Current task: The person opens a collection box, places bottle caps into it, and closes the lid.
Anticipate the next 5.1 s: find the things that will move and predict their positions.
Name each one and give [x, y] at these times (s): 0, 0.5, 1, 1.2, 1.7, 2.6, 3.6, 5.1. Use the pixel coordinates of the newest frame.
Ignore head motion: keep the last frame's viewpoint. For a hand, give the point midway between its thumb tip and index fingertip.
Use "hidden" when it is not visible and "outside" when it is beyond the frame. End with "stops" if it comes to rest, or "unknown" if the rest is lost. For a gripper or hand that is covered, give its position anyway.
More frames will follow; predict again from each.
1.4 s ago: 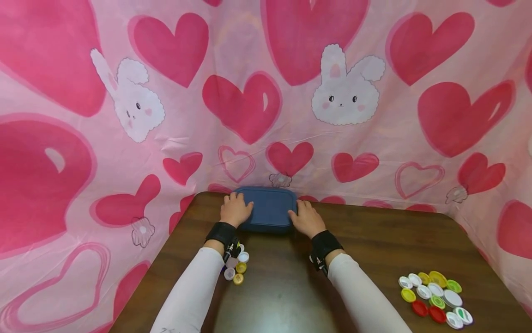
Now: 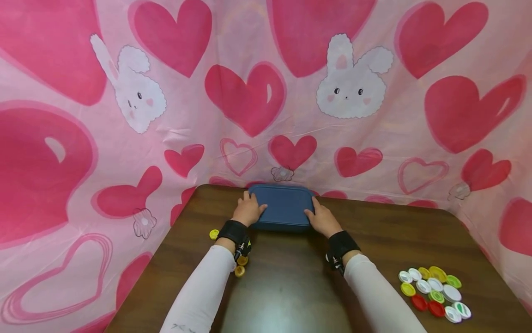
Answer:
dark blue plastic box: [281, 218] [294, 224] [307, 237] [309, 242] [314, 260] [317, 289] stops
dark blue box lid: [281, 204] [294, 211] [307, 225] [310, 232] [314, 251] [318, 283] stops
left hand: [255, 201] [269, 208] [279, 222] [281, 229] [284, 248] [283, 278] [276, 252] [272, 246]
right hand: [307, 205] [323, 211] [336, 226] [341, 233] [347, 255] [353, 287] [363, 313] [315, 321]

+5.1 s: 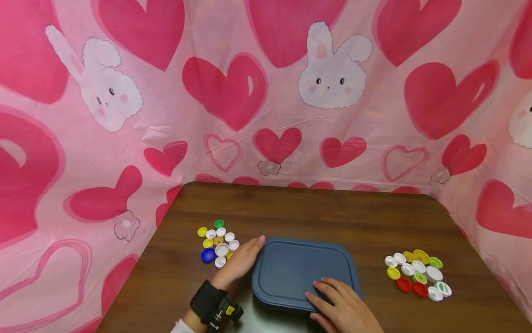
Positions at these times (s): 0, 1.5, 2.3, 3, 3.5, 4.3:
dark blue box lid: [305, 275] [425, 202] [412, 208] [400, 207] stops
left hand: [260, 241] [260, 257] stops
right hand: [304, 312] [449, 207] [424, 212] [409, 218] [418, 220] [426, 252]

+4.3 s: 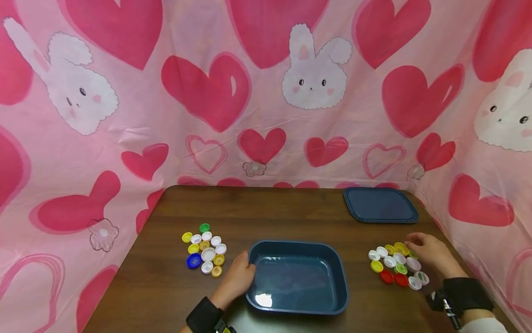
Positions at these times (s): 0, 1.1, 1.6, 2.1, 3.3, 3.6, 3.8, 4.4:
large golden yellow bottle cap: [402, 249] [400, 246] [400, 246] [401, 241] [357, 235] [337, 247] [326, 257] [318, 267]
right hand: [406, 244] [396, 249] [395, 250] [396, 247] [350, 241] [329, 253] [319, 263] [314, 275]

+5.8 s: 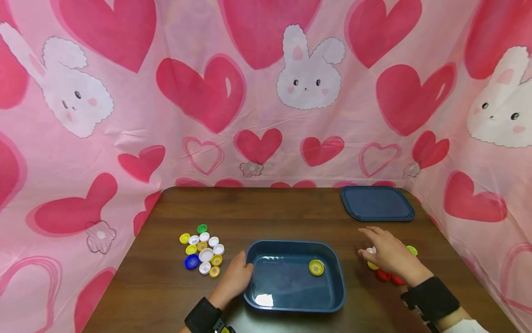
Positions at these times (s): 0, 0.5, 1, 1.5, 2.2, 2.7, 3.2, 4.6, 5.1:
lime green bottle cap: [411, 251] [411, 248] [410, 247] [392, 240] [364, 231] [331, 254] [320, 280] [325, 285] [325, 285]
right hand: [357, 245] [398, 243] [404, 248] unknown

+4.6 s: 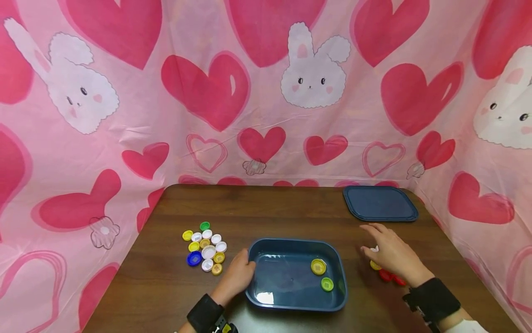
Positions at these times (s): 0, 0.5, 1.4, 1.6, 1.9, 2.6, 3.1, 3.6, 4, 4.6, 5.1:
small golden yellow bottle cap: hidden hidden [390, 245] [389, 245] [390, 242] [355, 240] [324, 271] [324, 282] [324, 290] [323, 302] [323, 302]
right hand: [358, 241] [385, 240] [385, 249] [384, 249] [387, 247] [348, 247] [321, 282] [320, 300] [321, 302] [325, 276] [359, 249]

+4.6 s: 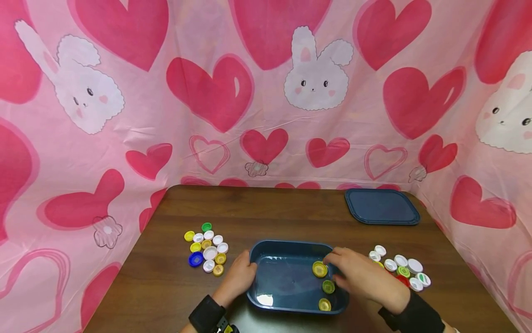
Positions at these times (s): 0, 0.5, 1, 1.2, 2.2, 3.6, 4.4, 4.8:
white bottle cap: [380, 250] [380, 250] [380, 250] [380, 250] [378, 249] [317, 280] stops
right hand: [326, 279] [361, 251] [372, 249] [373, 251] [374, 254] [312, 289] [319, 263] [354, 248]

